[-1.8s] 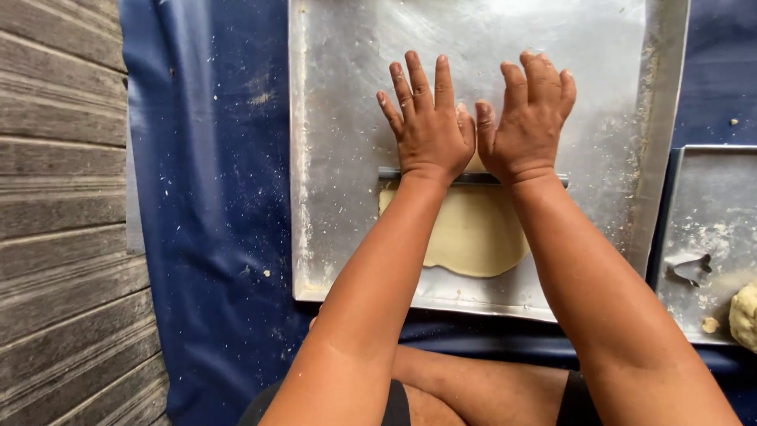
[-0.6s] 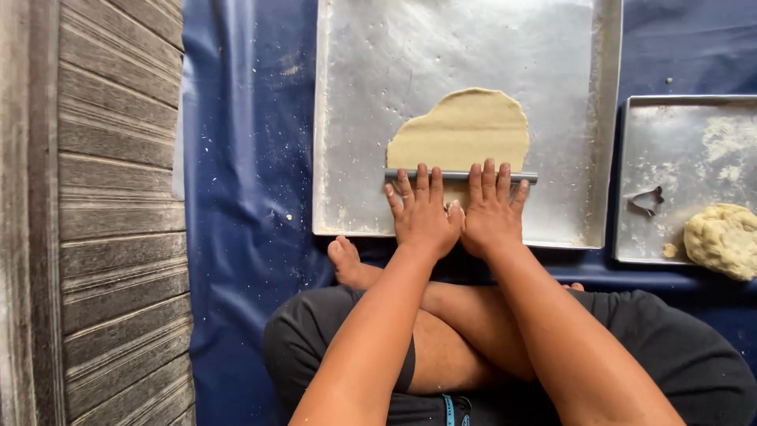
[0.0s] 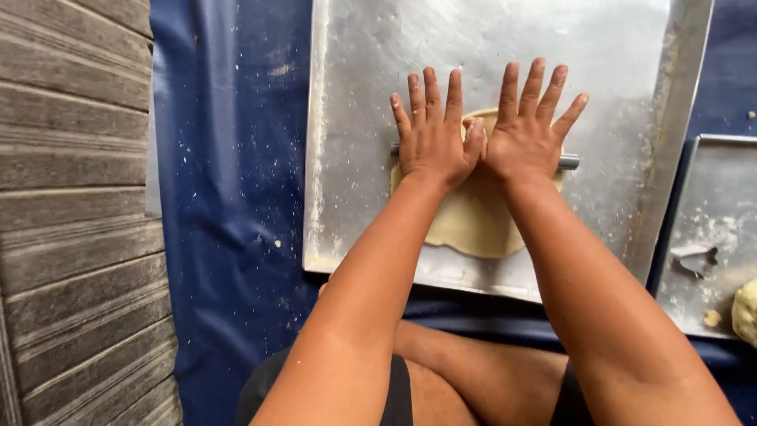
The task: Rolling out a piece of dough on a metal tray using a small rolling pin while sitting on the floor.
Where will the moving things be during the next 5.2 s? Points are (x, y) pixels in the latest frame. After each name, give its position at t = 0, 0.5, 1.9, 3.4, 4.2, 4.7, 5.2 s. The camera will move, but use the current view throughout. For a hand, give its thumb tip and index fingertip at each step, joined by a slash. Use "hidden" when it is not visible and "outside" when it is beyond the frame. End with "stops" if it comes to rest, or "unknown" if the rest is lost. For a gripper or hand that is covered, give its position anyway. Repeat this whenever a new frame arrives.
small grey rolling pin: (484, 155) (481, 157) (481, 237) (481, 142) (481, 201) (634, 153) (673, 242)
left hand: (476, 125)/(451, 73) (478, 123)/(441, 78) (474, 279)/(449, 235) (474, 129)/(450, 83) (451, 259)/(453, 240) (446, 337)/(439, 317) (450, 326)/(454, 321)
right hand: (474, 118)/(515, 64) (477, 117)/(518, 66) (474, 280)/(498, 244) (491, 111)/(529, 63) (504, 239)/(512, 215) (659, 235)/(667, 228) (693, 311)/(705, 314)

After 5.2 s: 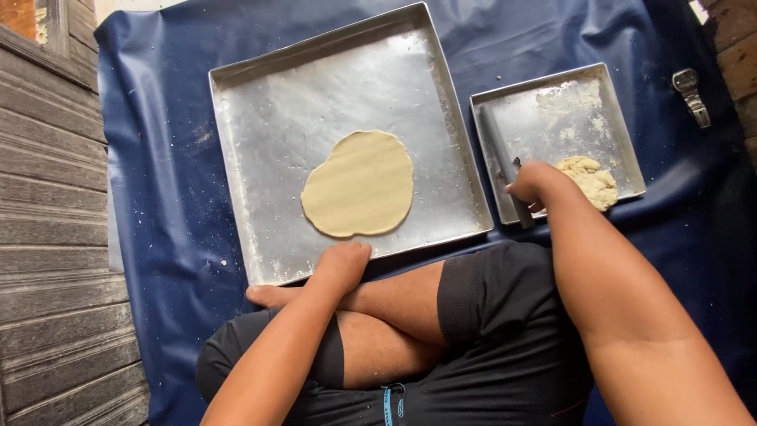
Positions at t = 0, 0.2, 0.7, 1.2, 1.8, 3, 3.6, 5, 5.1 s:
flat sheet of dough: (360, 186) (360, 186) (360, 186) (360, 186) (367, 192) (368, 205) (368, 213) (383, 241) (386, 235)
left hand: (355, 262)/(358, 258) (356, 265)/(352, 259) (323, 203)/(304, 185) (317, 193)/(306, 180) (332, 168)/(325, 150) (338, 187)/(343, 177) (335, 202)/(341, 197) (337, 257)/(341, 251) (339, 252)/(343, 245)
right hand: (509, 189)/(524, 192) (498, 178)/(512, 179) (401, 167)/(403, 145) (364, 149)/(359, 129) (345, 140)/(347, 140) (392, 167)/(389, 163) (395, 190)/(389, 185) (406, 232)/(398, 220) (413, 215)/(407, 207)

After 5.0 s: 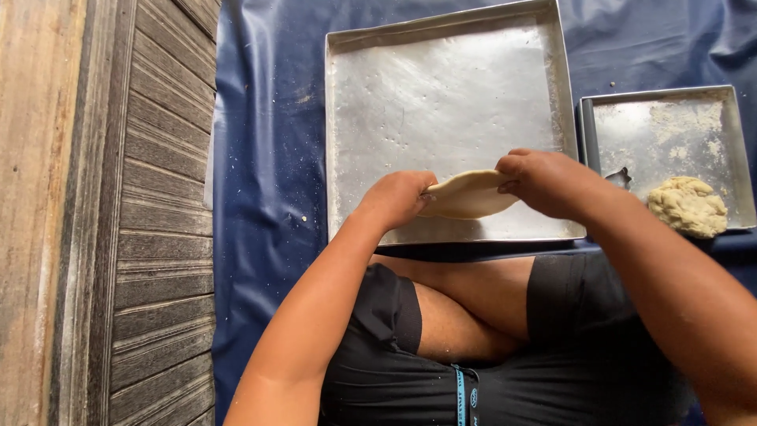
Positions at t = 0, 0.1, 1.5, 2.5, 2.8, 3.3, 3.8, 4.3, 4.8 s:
small grey rolling pin: (591, 154) (591, 154) (591, 154) (603, 156) (495, 169) (455, 201) (459, 216) (456, 211) (451, 180)
flat sheet of dough: (468, 195) (477, 188) (437, 163) (452, 172) stops
left hand: (425, 199)/(429, 195) (433, 191)/(437, 186) (444, 176)/(432, 142) (390, 142)/(390, 136) (404, 147)/(399, 135) (415, 191)/(407, 192) (413, 203)/(402, 197) (419, 189)/(399, 169) (423, 140)/(412, 123)
right hand: (503, 184)/(495, 174) (518, 167)/(511, 161) (553, 129)/(552, 121) (602, 143)/(608, 143) (503, 167)/(503, 167) (483, 187)/(497, 184) (495, 196)/(507, 186) (470, 167)/(506, 145) (467, 123)/(501, 97)

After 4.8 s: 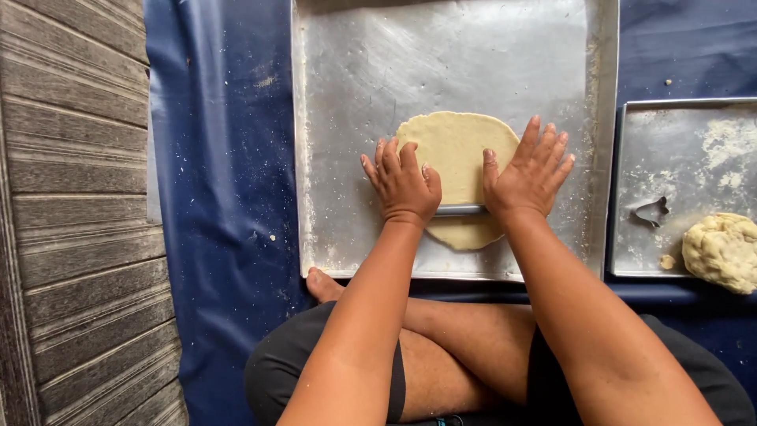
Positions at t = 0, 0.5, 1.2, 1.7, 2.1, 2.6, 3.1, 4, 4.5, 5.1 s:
small grey rolling pin: (459, 209) (459, 220) (461, 192) (466, 215) (466, 236) (469, 260) (471, 269) (468, 251) (472, 231) (473, 227)
left hand: (428, 170)/(414, 147) (432, 220)/(414, 213) (433, 149)/(419, 139) (431, 181)/(401, 146) (438, 218)/(420, 178) (443, 248)/(424, 209) (447, 282)/(424, 241) (411, 258)/(402, 244) (459, 176)/(447, 141) (450, 196)/(435, 151)
right hand: (487, 153)/(538, 119) (485, 201)/(506, 203) (478, 144)/(498, 128) (494, 171)/(533, 137) (491, 212)/(523, 169) (494, 248)/(519, 209) (490, 282)/(522, 250) (532, 250)/(532, 248) (490, 181)/(511, 152) (483, 195)/(511, 158)

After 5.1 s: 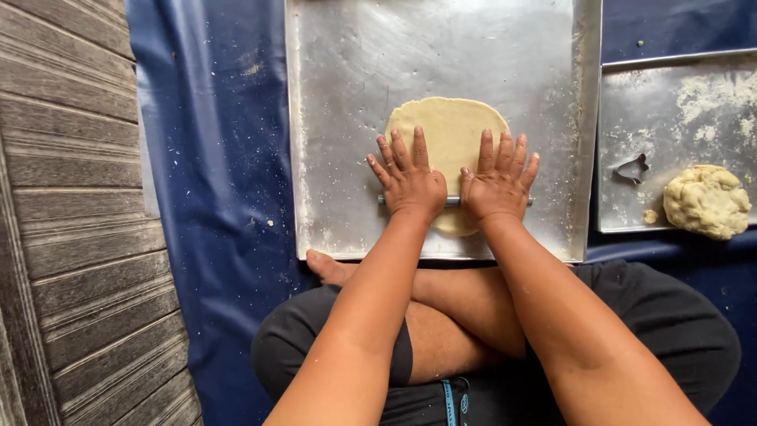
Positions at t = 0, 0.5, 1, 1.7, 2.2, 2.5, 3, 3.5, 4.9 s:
small grey rolling pin: (455, 200) (451, 209) (453, 213) (457, 223) (458, 231) (459, 235) (462, 239) (464, 251) (461, 242)
left hand: (433, 172)/(416, 129) (438, 190)/(429, 146) (439, 192)/(434, 151) (448, 205)/(439, 167) (452, 219)/(439, 182) (454, 226)/(440, 190) (458, 236)/(438, 202) (448, 242)/(421, 210) (450, 244)/(422, 215)
right hand: (463, 170)/(488, 132) (471, 206)/(473, 199) (473, 221)/(478, 213) (472, 233)/(481, 224) (472, 239)/(482, 233) (475, 239)/(483, 234) (474, 245)/(487, 238) (476, 263)/(493, 243) (460, 259)/(479, 222)

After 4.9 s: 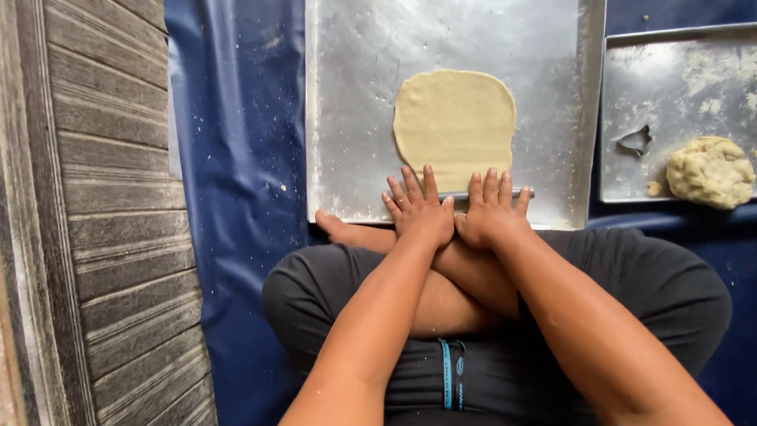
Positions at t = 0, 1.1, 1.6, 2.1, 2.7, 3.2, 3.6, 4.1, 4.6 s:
small grey rolling pin: (461, 195) (454, 124) (458, 121) (455, 121) (453, 101) (449, 76) (451, 51) (453, 35) (457, 73)
left hand: (451, 195)/(425, 169) (434, 85)/(421, 59) (421, 81)/(427, 62) (431, 127)/(402, 97) (425, 98)/(403, 62) (418, 57)/(395, 19) (417, 24)/outside outside (427, 51)/(400, 11)
right hand: (460, 211)/(480, 178) (451, 84)/(479, 37) (480, 64)/(487, 39) (447, 112)/(474, 79) (444, 79)/(465, 38) (440, 45)/outside (448, 5)/outside outside (455, 35)/(472, 5)

